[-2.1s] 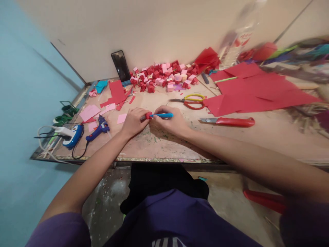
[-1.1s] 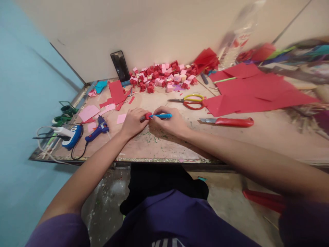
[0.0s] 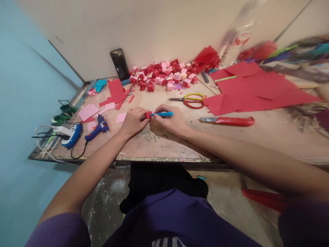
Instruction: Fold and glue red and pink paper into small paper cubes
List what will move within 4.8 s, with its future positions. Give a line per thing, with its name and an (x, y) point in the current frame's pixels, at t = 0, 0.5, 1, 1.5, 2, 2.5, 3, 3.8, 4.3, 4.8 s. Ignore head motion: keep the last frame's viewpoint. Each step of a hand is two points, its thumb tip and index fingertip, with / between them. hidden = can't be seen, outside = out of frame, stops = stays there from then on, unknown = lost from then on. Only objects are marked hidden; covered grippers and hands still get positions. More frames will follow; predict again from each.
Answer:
blue pen: (163, 114) (164, 113) (171, 108) (168, 108) (165, 113) (161, 114) (164, 107) (123, 105) (147, 134) (147, 134)
small red paper cube: (149, 115) (149, 115) (153, 120) (153, 121) (153, 121) (153, 121) (153, 121) (153, 121) (152, 117) (153, 114)
clear pen cap: hidden hidden hidden (139, 112) (143, 111) (144, 112) (147, 111) (113, 109) (139, 141) (139, 141)
left hand: (149, 116)/(151, 114) (150, 117)/(151, 114) (157, 125)/(153, 117) (141, 113)/(142, 114) (142, 111)/(143, 111) (145, 113)/(146, 113) (149, 112)/(146, 112) (116, 108)/(115, 111) (139, 110)/(137, 111) (151, 118)/(153, 115)
right hand: (155, 116)/(154, 116) (155, 115)/(155, 115) (161, 107)/(162, 108) (158, 107)/(160, 110) (155, 113)/(154, 112) (152, 115)/(151, 114) (152, 110)/(151, 109) (158, 128)/(153, 113) (154, 122)/(151, 118) (154, 122)/(151, 113)

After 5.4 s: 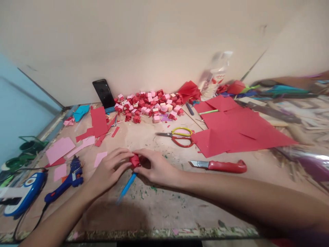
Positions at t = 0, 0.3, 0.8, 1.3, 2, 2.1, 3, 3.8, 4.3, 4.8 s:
small red paper cube: (135, 161) (135, 162) (136, 164) (132, 163) (131, 164) (130, 164) (142, 116) (157, 95) hidden hidden
left hand: (128, 161)/(134, 157) (128, 162)/(134, 158) (132, 170)/(136, 160) (134, 166)/(134, 161) (133, 167)/(135, 162) (132, 167)/(135, 162) (131, 164)/(134, 162) (131, 166)/(133, 168) (130, 170)/(133, 170) (129, 171)/(130, 170)
right hand: (134, 169)/(129, 158) (134, 169)/(128, 158) (134, 166)/(129, 160) (128, 168)/(126, 155) (130, 166)/(131, 163) (130, 166)/(130, 163) (142, 119)/(140, 115) (155, 97)/(152, 89) (206, 104)/(206, 105) (203, 138)/(202, 127)

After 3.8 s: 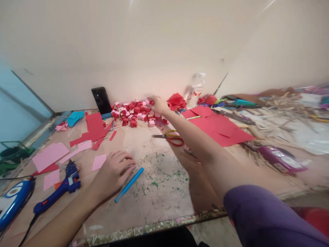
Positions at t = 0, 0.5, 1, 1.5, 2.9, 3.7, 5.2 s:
folded red paper triangle: hidden hidden hidden hidden (229, 123) hidden (151, 162)
creased red paper square: (198, 140) (198, 140) (198, 143) (205, 130) (211, 130) stops
left hand: (134, 165)/(135, 167) (133, 169)/(135, 170) (132, 169)/(132, 170) (131, 170)/(130, 170) (131, 171)/(131, 171) (131, 175)/(130, 178) (148, 157)/(144, 166)
right hand: (150, 105)/(147, 98) (192, 112)/(192, 113) (193, 139)/(191, 130) (209, 124)/(208, 122) (229, 115)/(228, 109) unknown

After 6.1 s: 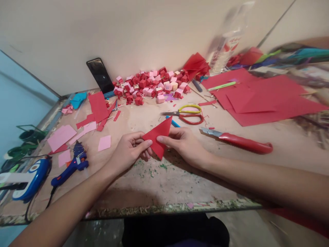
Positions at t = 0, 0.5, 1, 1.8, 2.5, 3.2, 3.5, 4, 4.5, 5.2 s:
folded red paper triangle: (159, 138) (159, 139) (156, 143) (152, 138) (149, 134) (146, 130) (145, 130) (139, 125) (148, 136) (158, 153)
left hand: (154, 140)/(151, 147) (153, 137)/(151, 147) (153, 139)/(147, 153) (149, 134)/(144, 145) (145, 130)/(141, 143) (142, 128)/(136, 142) (140, 127)/(136, 141) (134, 122)/(130, 137) (144, 129)/(139, 142) (155, 143)/(154, 155)
right hand: (155, 138)/(155, 142) (155, 139)/(155, 144) (152, 145)/(152, 148) (152, 142)/(164, 155) (152, 144)/(155, 157) (149, 146)/(153, 158) (149, 146)/(154, 158) (149, 146)/(153, 156) (151, 144)/(157, 155) (155, 136)/(164, 152)

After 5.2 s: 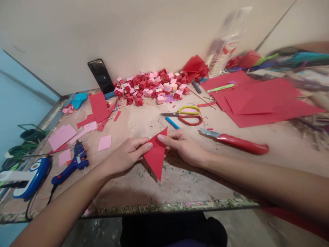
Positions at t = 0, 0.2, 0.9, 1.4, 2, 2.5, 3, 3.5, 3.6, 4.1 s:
folded red paper triangle: (157, 152) (157, 153) (157, 155) (157, 158) (157, 158) (156, 152) (156, 147) (155, 144) (154, 142) (153, 138)
left hand: (155, 143)/(153, 155) (155, 144)/(153, 156) (156, 146)/(149, 158) (156, 147)/(150, 159) (157, 148)/(151, 160) (156, 144)/(152, 155) (152, 140)/(146, 152) (152, 138)/(148, 149) (151, 137)/(147, 149) (150, 133)/(144, 145)
right hand: (154, 136)/(163, 152) (156, 136)/(165, 150) (159, 129)/(162, 147) (161, 129)/(154, 140) (160, 128)/(153, 141) (154, 137)/(164, 152) (153, 137)/(160, 153) (152, 142)/(157, 154) (151, 143)/(157, 154) (151, 143)/(158, 152)

